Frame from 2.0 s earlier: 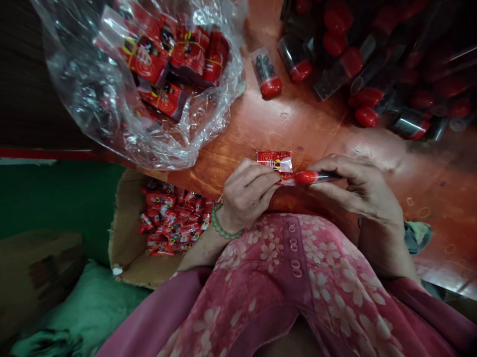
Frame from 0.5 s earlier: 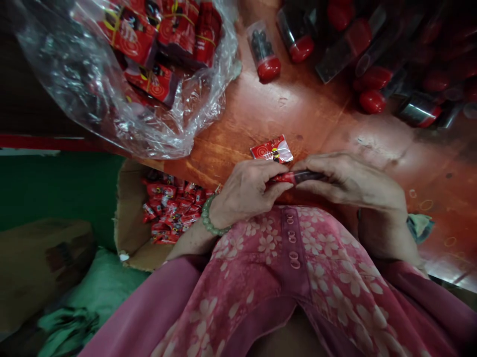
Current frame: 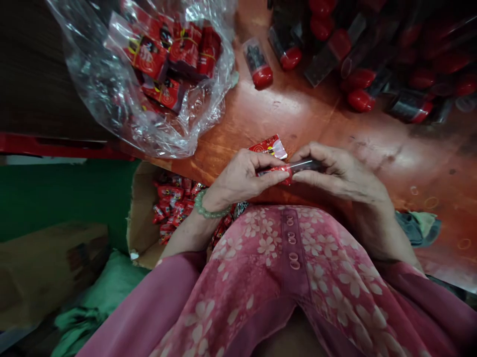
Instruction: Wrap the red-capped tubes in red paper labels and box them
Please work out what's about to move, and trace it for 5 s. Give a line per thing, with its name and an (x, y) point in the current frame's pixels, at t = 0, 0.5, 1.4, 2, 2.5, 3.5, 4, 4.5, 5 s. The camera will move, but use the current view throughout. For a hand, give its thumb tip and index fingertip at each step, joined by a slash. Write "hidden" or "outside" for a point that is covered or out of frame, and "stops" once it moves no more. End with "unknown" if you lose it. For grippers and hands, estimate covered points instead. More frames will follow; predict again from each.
clear tube with red cap: (298, 167) (314, 149) (290, 140) (288, 136) (279, 132) hidden hidden hidden hidden
red label sleeve: (276, 175) (284, 146) (259, 120) (257, 110) (262, 117) hidden hidden hidden hidden
dark teal cloth rag: (417, 228) (417, 228) (417, 228) (417, 228) (417, 228) (417, 228) (417, 228) (426, 231) (396, 216)
left hand: (294, 178)/(292, 178) (287, 154)/(287, 134) (286, 123)/(286, 124) (291, 120)/(295, 125) (281, 120)/(288, 131) (170, 219)/(158, 223) (299, 188)/(315, 164) (387, 216)/(379, 212) (379, 199)/(367, 204)
right hand: (294, 176)/(291, 171) (312, 150)/(307, 146) (296, 150)/(292, 140) (290, 147)/(292, 139) (286, 142)/(292, 135) (269, 168)/(264, 137) (289, 175)/(293, 147) (386, 223)/(383, 209) (398, 213)/(396, 221)

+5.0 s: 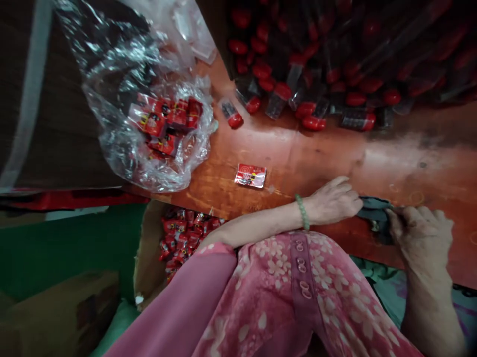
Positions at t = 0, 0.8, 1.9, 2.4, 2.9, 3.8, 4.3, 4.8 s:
clear tube with red cap: hidden hidden (288, 166) (274, 184) (276, 192) (273, 185) (268, 187) (271, 191)
red label sleeve: hidden hidden (250, 176) (254, 187) (260, 192) (256, 192) (253, 192) (254, 201)
left hand: (356, 202)/(350, 208) (244, 185)/(255, 176) (255, 180)/(250, 180) (259, 191)/(256, 189) (264, 196)/(260, 196) (268, 200)/(267, 205) (267, 200)/(264, 203) (269, 191)/(266, 203)
right hand: (387, 214)/(389, 223) (317, 107)/(304, 103) (281, 174)/(278, 169) (269, 191)/(263, 183) (275, 195)/(265, 190) (260, 195)/(266, 193) (253, 188)/(264, 194) (263, 184)/(268, 188)

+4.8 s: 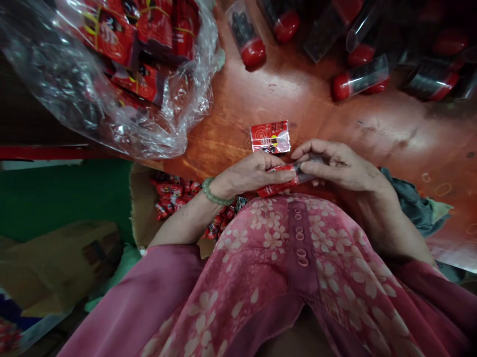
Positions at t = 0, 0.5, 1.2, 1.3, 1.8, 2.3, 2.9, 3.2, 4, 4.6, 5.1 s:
stack of red labels: (270, 138) (270, 138) (270, 138) (270, 138) (270, 138) (270, 138) (270, 138) (270, 138) (264, 137) (261, 130) (268, 125)
clear tube with red cap: (302, 172) (283, 147) (269, 145) (273, 143) (271, 141) (273, 135) (274, 150) (271, 160) hidden hidden hidden
red label sleeve: (277, 181) (247, 135) (225, 122) (229, 123) (227, 117) (246, 124) (253, 145) (253, 156) hidden hidden hidden
left hand: (303, 173)/(289, 184) (271, 155)/(273, 162) (251, 134)/(259, 143) (256, 136)/(260, 139) (254, 128)/(261, 131) (272, 129)/(272, 138) (271, 159)/(280, 164) (265, 170)/(280, 161) (192, 190)/(162, 177) (264, 148)/(270, 145) (271, 141)/(269, 147)
right hand: (298, 164)/(294, 166) (288, 153)/(279, 137) (271, 157)/(264, 138) (273, 157)/(267, 141) (272, 155)/(268, 141) (267, 154)/(269, 133) (267, 178)/(282, 149) (260, 189)/(283, 160) (281, 150)/(270, 142) (287, 140)/(282, 140) (349, 89)/(339, 72)

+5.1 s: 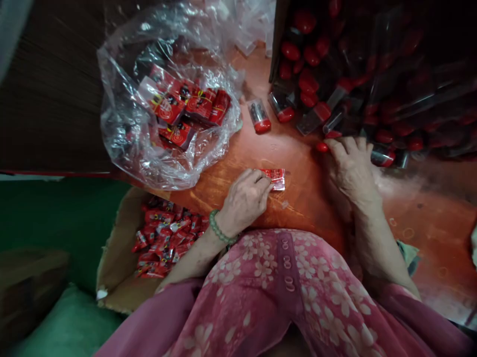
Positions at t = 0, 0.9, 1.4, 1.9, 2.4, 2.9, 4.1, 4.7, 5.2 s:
clear tube with red cap: (332, 147) (301, 200) (299, 183) (299, 190) (297, 197) (294, 201) (306, 200) (295, 200) (264, 238)
red label sleeve: hidden (282, 199) (269, 195) (278, 190) (283, 197) (285, 202) (284, 198) (279, 201) (253, 240)
left hand: (272, 185)/(269, 189) (281, 199)/(280, 198) (284, 208)/(278, 168) (283, 199)/(281, 181) (292, 204)/(288, 194) (292, 203)/(284, 204) (303, 211)/(297, 194) (292, 208)/(289, 207) (263, 247)/(266, 242)
right hand: (328, 156)/(321, 144) (298, 206)/(284, 195) (294, 190)/(282, 183) (295, 198)/(280, 189) (291, 208)/(279, 197) (290, 208)/(291, 204) (306, 208)/(298, 194) (295, 210)/(290, 185) (266, 249)/(271, 240)

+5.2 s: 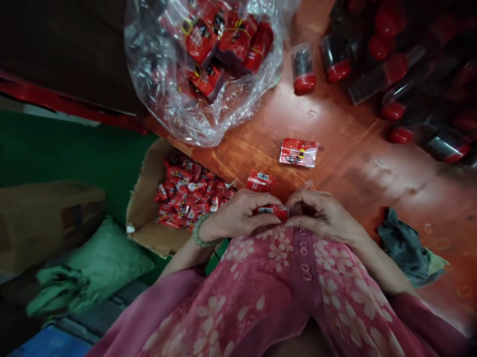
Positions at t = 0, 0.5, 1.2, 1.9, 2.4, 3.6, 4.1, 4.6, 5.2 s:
red label sleeve: (261, 181) (262, 183) (268, 184) (285, 184) (298, 184) (298, 169) (297, 174) stops
clear tube with red cap: (303, 68) (303, 68) (303, 68) (303, 68) (303, 68) (356, 158) (340, 167) (333, 167) (323, 170)
left hand: (282, 220)/(284, 216) (188, 207)/(172, 192) (256, 193)/(245, 164) (292, 192)/(293, 176) (299, 181)/(291, 187) (318, 178)/(300, 169) (314, 179)/(303, 174) (309, 172)/(306, 183) (310, 180)/(299, 189)
right hand: (284, 222)/(290, 214) (277, 195)/(274, 183) (284, 185)/(286, 195) (300, 186)/(299, 194) (316, 160)/(309, 170) (361, 160)/(362, 150) (337, 168)/(341, 159) (329, 170)/(331, 162) (318, 172)/(320, 166)

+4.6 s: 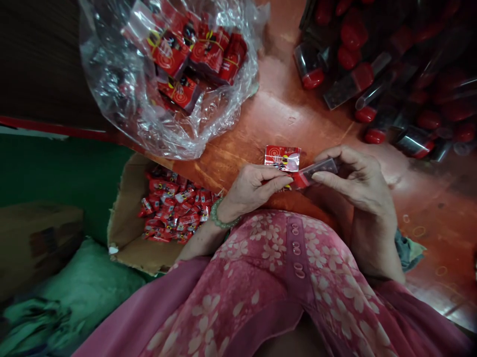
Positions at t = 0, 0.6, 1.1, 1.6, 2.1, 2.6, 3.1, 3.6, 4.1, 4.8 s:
red label sleeve: (282, 184) (282, 184) (283, 191) (284, 191) (285, 184) (287, 202) (292, 223) (276, 215) hidden hidden
clear tube with red cap: (315, 174) (306, 177) (306, 174) (306, 179) (307, 181) (308, 198) (302, 212) (282, 203) hidden hidden
left hand: (292, 180)/(291, 189) (294, 187)/(285, 196) (300, 175)/(286, 197) (306, 193)/(297, 197) (300, 191)/(297, 182) (308, 207)/(300, 199) (314, 221)/(305, 212) (291, 208)/(289, 204) (189, 194)/(167, 173) (284, 166)/(288, 165)
right hand: (309, 178)/(312, 168) (300, 180)/(303, 173) (299, 176)/(302, 171) (305, 178)/(301, 169) (307, 184)/(304, 177) (321, 200)/(312, 184) (309, 210)/(302, 199) (284, 209)/(276, 191) (291, 172)/(280, 166) (339, 129)/(343, 115)

